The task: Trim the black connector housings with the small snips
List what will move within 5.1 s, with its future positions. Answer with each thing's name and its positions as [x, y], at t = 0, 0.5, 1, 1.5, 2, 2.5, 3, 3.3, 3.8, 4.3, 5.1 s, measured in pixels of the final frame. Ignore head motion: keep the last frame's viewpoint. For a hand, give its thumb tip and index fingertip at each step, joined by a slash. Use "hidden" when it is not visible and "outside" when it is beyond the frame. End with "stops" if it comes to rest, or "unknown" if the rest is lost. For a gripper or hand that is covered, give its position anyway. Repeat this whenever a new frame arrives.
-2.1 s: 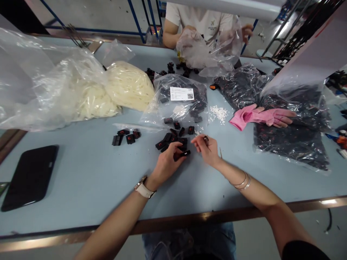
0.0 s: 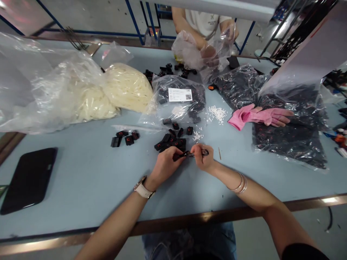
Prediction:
small metal snips: [197, 154] [195, 153] [195, 151] [199, 145] [200, 144] [210, 137] [208, 132] [207, 133] [207, 133] [205, 135] [198, 143]
black connector housing: [181, 155] [181, 155] [181, 155] [157, 144] [134, 137] [126, 132] stops
black connector housing: hidden hidden hidden hidden hidden [172, 146] [182, 164] [182, 164] [182, 164] [182, 164] [180, 158]
left hand: [183, 157]/[181, 156] [183, 156]/[181, 156] [183, 156]/[182, 155] [162, 143]/[162, 138] [142, 135]/[138, 132] [174, 148]/[176, 144] [186, 166]/[186, 164] [185, 165]/[186, 167] [185, 165]/[186, 167] [185, 165]/[186, 167] [185, 159]/[184, 154]
right hand: [194, 147]/[190, 154] [193, 147]/[189, 155] [191, 146]/[190, 154] [203, 133]/[197, 145] [203, 132]/[197, 145] [210, 125]/[207, 138] [206, 135]/[210, 139] [204, 136]/[204, 137] [203, 139]/[204, 138] [201, 137]/[204, 140] [193, 149]/[194, 149]

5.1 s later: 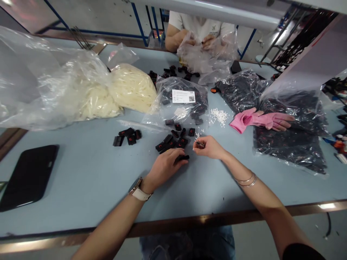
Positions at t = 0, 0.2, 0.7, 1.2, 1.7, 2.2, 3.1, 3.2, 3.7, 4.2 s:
small metal snips: [200, 145] [195, 150] [197, 145] [190, 152] [189, 156] [184, 160] [188, 155] stops
black connector housing: [182, 159] [180, 154] [163, 153] [166, 155] stops
black connector housing with red insert: [183, 151] [183, 151] [183, 151] [183, 151] [180, 160] [177, 159] [178, 155] stops
left hand: [186, 160]/[185, 156] [184, 157]/[185, 154] [173, 148]/[174, 147] [171, 150]/[171, 152] [170, 148]/[173, 146] [168, 150]/[170, 142] [165, 140]/[165, 141] [167, 144]/[168, 142] [171, 147]/[169, 149] [173, 151]/[175, 150]
right hand: [194, 151]/[196, 151] [188, 156]/[190, 158] [191, 147]/[188, 148] [185, 154]/[181, 151] [187, 158]/[182, 155] [182, 160]/[177, 155] [185, 158]/[181, 154] stops

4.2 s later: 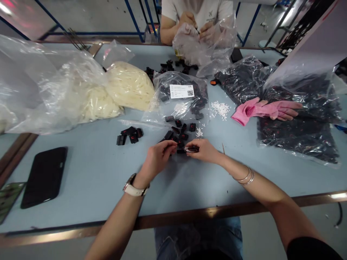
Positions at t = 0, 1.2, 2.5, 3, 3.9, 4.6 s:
black connector housing: [169, 151] [176, 151] [179, 149] [181, 151] stops
left hand: [175, 147]/[177, 146] [180, 150]/[183, 148] [178, 149]/[177, 148] [181, 151]/[181, 150] stops
right hand: [188, 154]/[184, 149] [188, 152]/[185, 150] [192, 155]/[191, 156] [186, 146]/[187, 150] [187, 152]/[185, 149] [190, 145]/[185, 144]

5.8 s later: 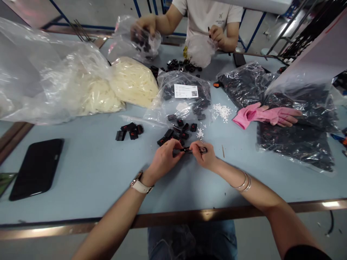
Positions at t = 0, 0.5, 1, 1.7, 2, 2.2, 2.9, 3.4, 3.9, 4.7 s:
small metal snips: [197, 150] [193, 151] [196, 150] [197, 149] [196, 148] [196, 147] [196, 149] [204, 142] stops
black connector housing: [182, 149] [180, 150] [182, 150] [182, 150] [182, 150] [182, 150] [182, 150] [184, 149] [126, 130] [124, 126]
left hand: [181, 151]/[180, 148] [181, 151]/[179, 148] [182, 151]/[180, 148] [182, 151]/[179, 147] [182, 151]/[179, 147] [182, 152]/[179, 148] [182, 151]/[179, 148] [181, 150]/[182, 148] [129, 130]/[127, 124] [171, 157]/[171, 146]
right hand: [193, 146]/[190, 151] [187, 147]/[188, 154] [190, 147]/[189, 152] [194, 145]/[192, 151] [191, 144]/[191, 150] [191, 142]/[191, 149] [193, 144]/[191, 150] [205, 136]/[199, 141] [204, 133]/[199, 140] [201, 134]/[199, 146]

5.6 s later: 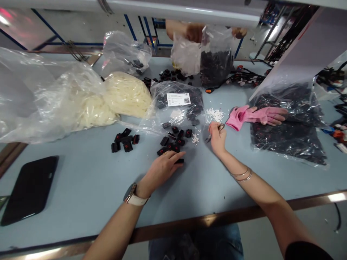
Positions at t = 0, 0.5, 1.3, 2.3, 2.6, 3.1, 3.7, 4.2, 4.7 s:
small metal snips: [215, 133] [208, 129] [203, 131] [205, 132] [191, 148] [187, 155] [185, 158] [185, 153] [191, 148]
left hand: [181, 163]/[185, 154] [180, 162]/[181, 159] [180, 163]/[180, 159] [180, 160]/[181, 156] [178, 158]/[178, 156] stops
right hand: [215, 122]/[211, 133] [205, 130]/[205, 134] [203, 132]/[199, 130] [200, 134]/[200, 135] [187, 151]/[186, 152] [186, 157]/[182, 157] [185, 157]/[178, 156] [188, 154]/[179, 150] [184, 151]/[182, 153]

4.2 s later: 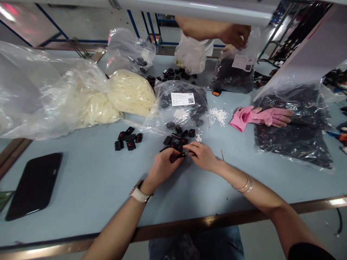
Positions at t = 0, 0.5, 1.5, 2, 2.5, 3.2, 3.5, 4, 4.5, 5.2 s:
small metal snips: [189, 152] [194, 147] [190, 153] [190, 153] [188, 156] [201, 150] [198, 152] [197, 151] [199, 152] [195, 153]
right hand: [191, 154]/[182, 149] [187, 150]/[185, 152] [186, 154]/[184, 155] [184, 154]/[185, 156] [186, 155]/[183, 154] [199, 143]/[191, 151] [194, 146]/[190, 153] [193, 146]/[190, 153] [195, 146]/[190, 152] [188, 149]/[187, 156]

